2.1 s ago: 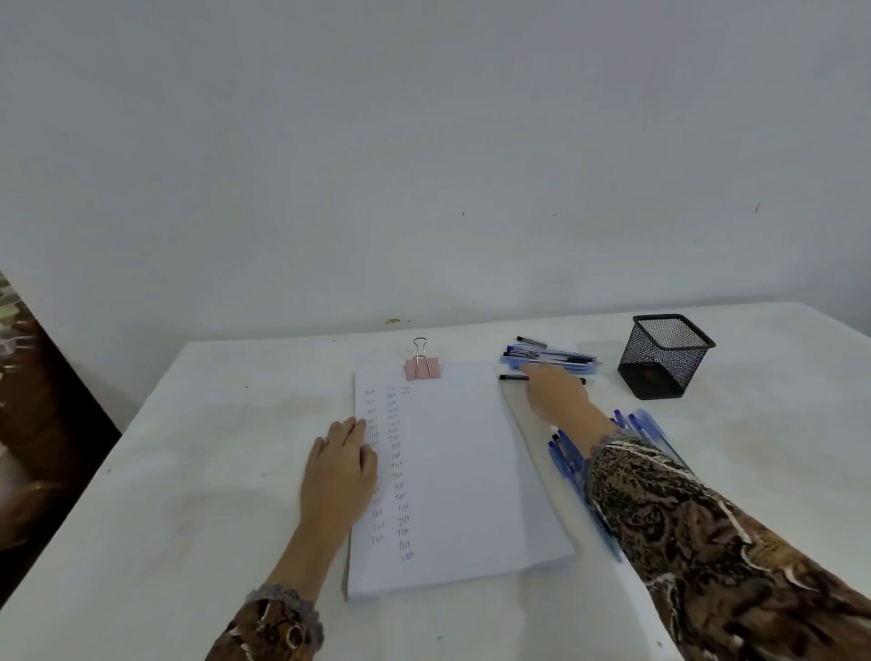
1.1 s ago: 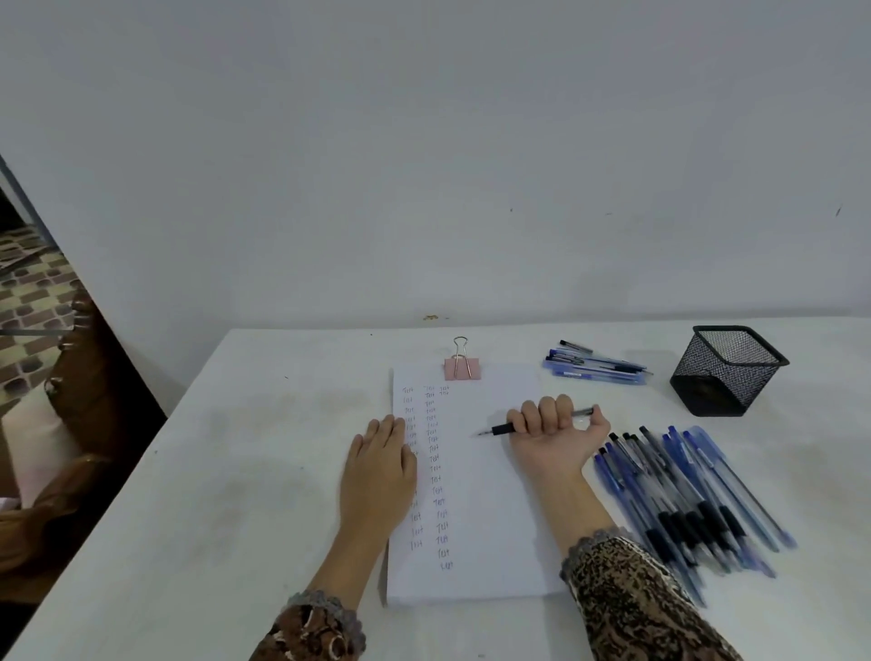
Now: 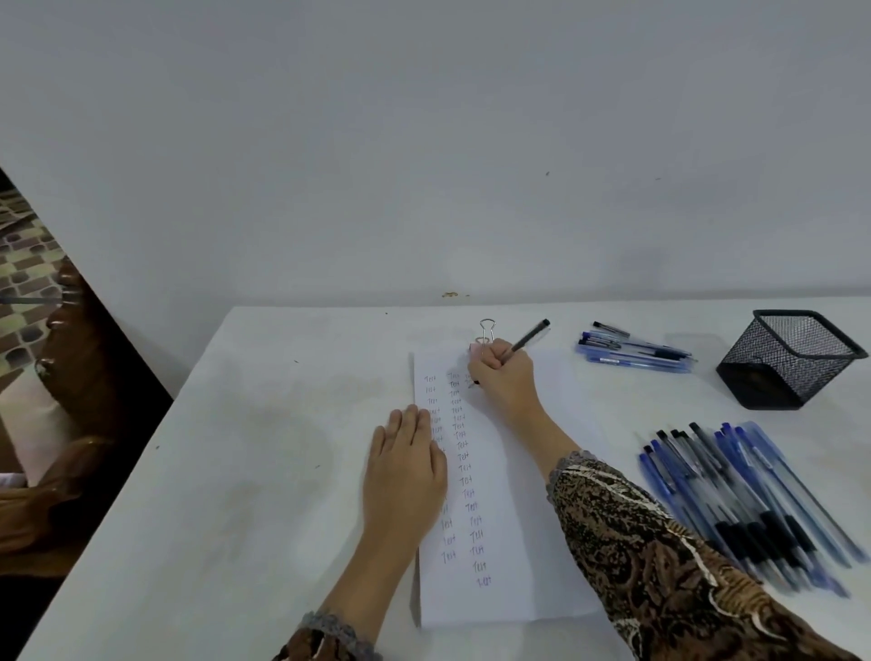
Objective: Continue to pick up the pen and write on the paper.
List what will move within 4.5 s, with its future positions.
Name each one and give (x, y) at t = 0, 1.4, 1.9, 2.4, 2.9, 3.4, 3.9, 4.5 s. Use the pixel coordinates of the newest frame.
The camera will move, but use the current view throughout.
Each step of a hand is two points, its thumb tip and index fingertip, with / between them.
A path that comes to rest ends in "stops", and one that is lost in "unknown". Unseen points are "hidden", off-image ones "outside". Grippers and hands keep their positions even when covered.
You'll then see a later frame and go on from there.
clear pen with black grip: (512, 353) (511, 351) (518, 350) (553, 384) (562, 416) (745, 424) hidden hidden
right hand: (475, 367)/(500, 368) (478, 359)/(503, 369) (476, 355)/(506, 366) (551, 366)/(549, 370) (569, 395)/(565, 400) (727, 394)/(719, 397) (712, 389)/(728, 386) (635, 369)/(625, 360)

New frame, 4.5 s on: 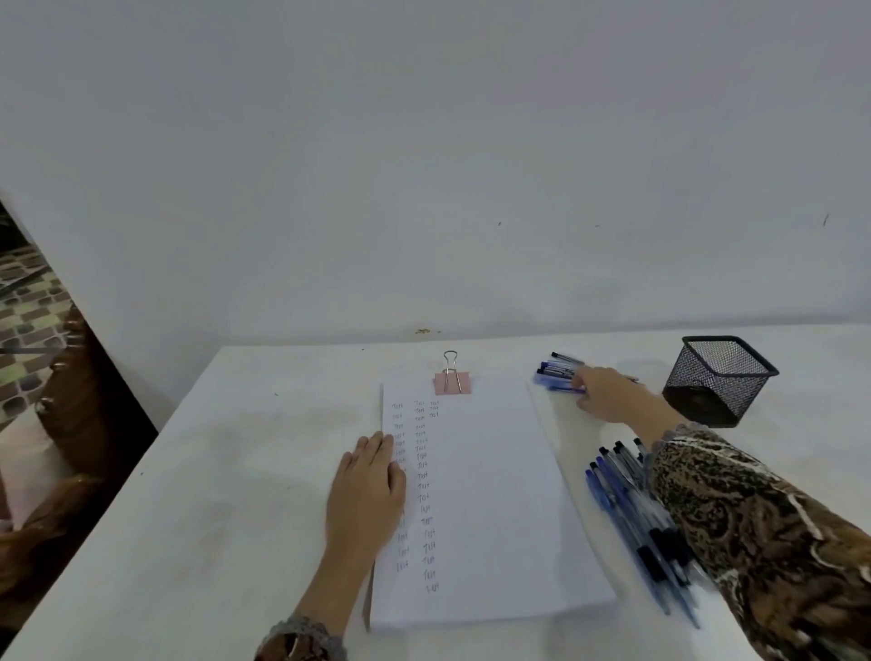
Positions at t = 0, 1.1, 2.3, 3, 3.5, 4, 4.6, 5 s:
blue retractable pen: (585, 388) (503, 432) (472, 391) (473, 392) (475, 392) (475, 390) (487, 393) (503, 419)
right hand: (586, 394)/(579, 386) (546, 388)/(530, 430) (445, 405)/(466, 398) (446, 409)/(467, 400) (451, 407)/(471, 399) (452, 405)/(470, 399) (461, 402)/(479, 401) (472, 417)/(481, 415)

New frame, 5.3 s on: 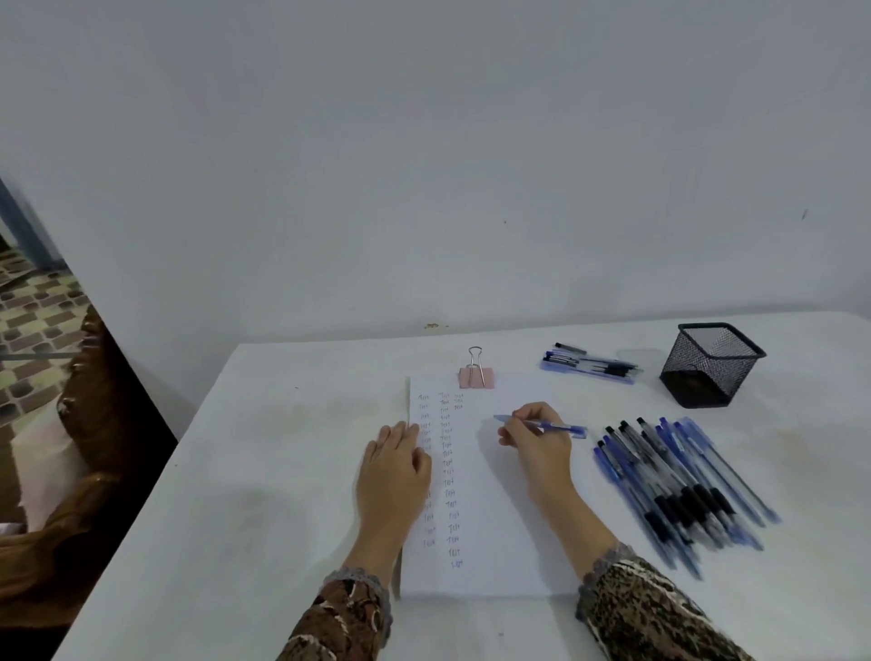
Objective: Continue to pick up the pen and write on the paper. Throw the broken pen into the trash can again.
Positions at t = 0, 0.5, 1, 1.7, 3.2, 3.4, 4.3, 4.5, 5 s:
blue retractable pen: (540, 424) (536, 435) (590, 505) outside hidden hidden hidden hidden hidden
left hand: (416, 442)/(410, 415) (410, 471)/(409, 437) (427, 542)/(418, 501) outside outside outside outside/(654, 609) (533, 596)/(526, 534) (386, 463)/(381, 436)
right hand: (510, 421)/(516, 422) (509, 435)/(513, 437) (556, 499)/(565, 503) outside outside outside (739, 623)/(761, 624) (674, 545)/(670, 530) (554, 483)/(546, 488)

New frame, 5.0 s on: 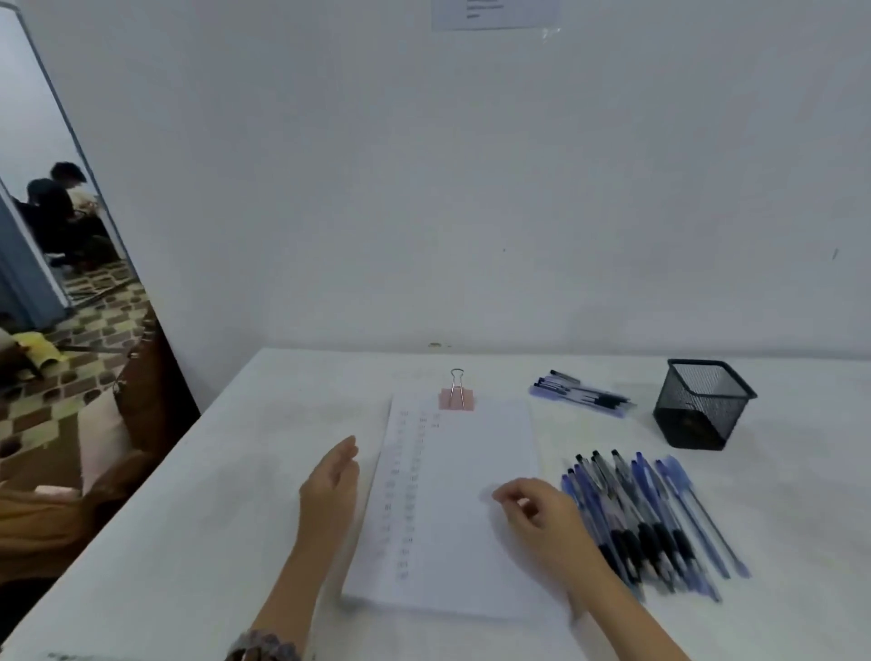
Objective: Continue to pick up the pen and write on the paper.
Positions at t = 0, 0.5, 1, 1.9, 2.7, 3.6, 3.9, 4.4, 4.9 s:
slim light blue ballpoint pen: (578, 403) (576, 402) (564, 391) (521, 443) (535, 441) (477, 405) stops
translucent blue pen cap: (544, 393) (535, 386) (526, 372) (475, 420) (476, 421) hidden hidden hidden hidden
left hand: (352, 462)/(354, 437) (380, 455)/(389, 432) (375, 456)/(387, 426) (381, 448)/(389, 422) (381, 449)/(389, 422) (381, 450)/(389, 425) (380, 450)/(388, 424) (379, 449)/(387, 422) (371, 456)/(390, 428)
right hand: (508, 502)/(494, 504) (558, 398)/(544, 399) (547, 378)/(545, 376) (471, 422)/(499, 414) (497, 416)/(506, 429) (445, 419)/(465, 408) (440, 419)/(455, 414) stops

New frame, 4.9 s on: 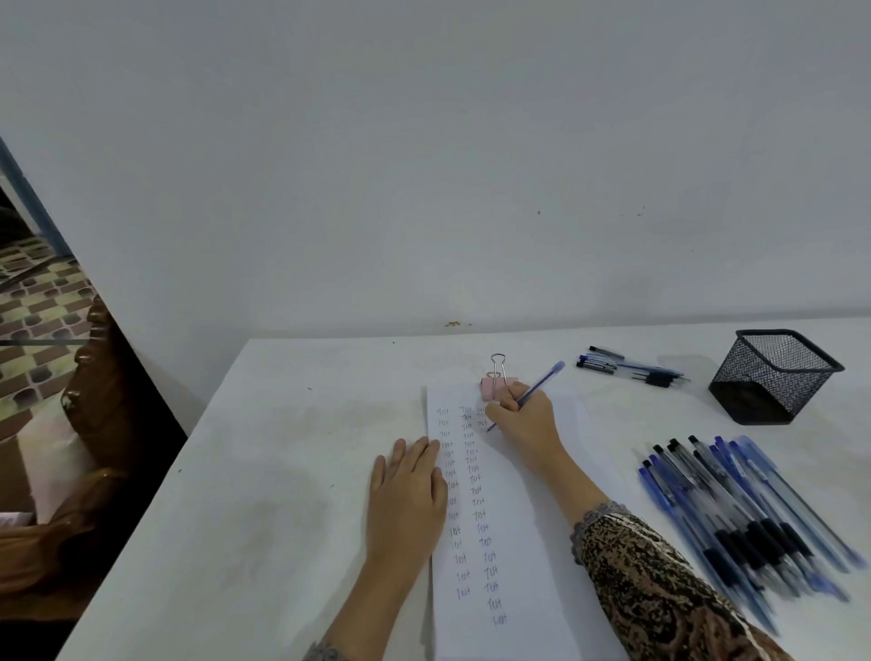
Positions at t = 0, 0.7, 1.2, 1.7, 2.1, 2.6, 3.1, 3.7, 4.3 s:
slim light blue ballpoint pen: (527, 395) (569, 396) (543, 456) (558, 445) (551, 445) (536, 456) (529, 454) (651, 439) hidden
translucent blue pen cap: hidden hidden hidden (456, 458) (460, 457) (475, 467) (479, 461) (609, 396) hidden
left hand: (432, 473)/(434, 430) (431, 460)/(432, 427) (466, 456)/(461, 430) (469, 457)/(475, 451) (474, 452)/(477, 449) (480, 461)/(489, 456) (478, 458)/(484, 456) (438, 469)/(431, 440) (430, 466)/(431, 438)
right hand: (495, 412)/(521, 410) (524, 399)/(554, 406) (514, 429)/(516, 444) (547, 418)/(520, 443) (533, 430)/(520, 453) (502, 441)/(506, 470) (496, 440)/(511, 457) (654, 433)/(645, 432) (714, 438)/(717, 431)

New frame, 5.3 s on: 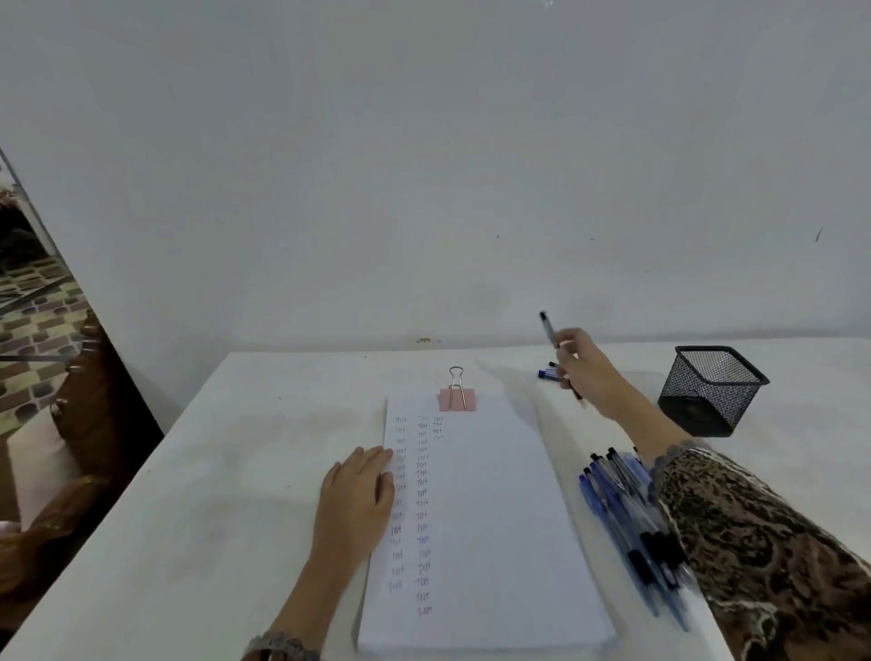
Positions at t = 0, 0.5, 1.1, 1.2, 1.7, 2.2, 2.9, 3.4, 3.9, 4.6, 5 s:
clear pen with black grip: (562, 358) (502, 435) (493, 398) (493, 401) (472, 409) (473, 410) (476, 409) (486, 409) (489, 428) (560, 431) (677, 508)
right hand: (563, 351)/(549, 343) (550, 408)/(524, 440) (509, 377)/(468, 388) (463, 388)/(460, 393) (443, 431)/(463, 423) (444, 431)/(465, 423) (449, 428)/(470, 423) (450, 424)/(476, 422) (481, 403)/(487, 399) (556, 410)/(557, 396) (657, 482)/(662, 480)

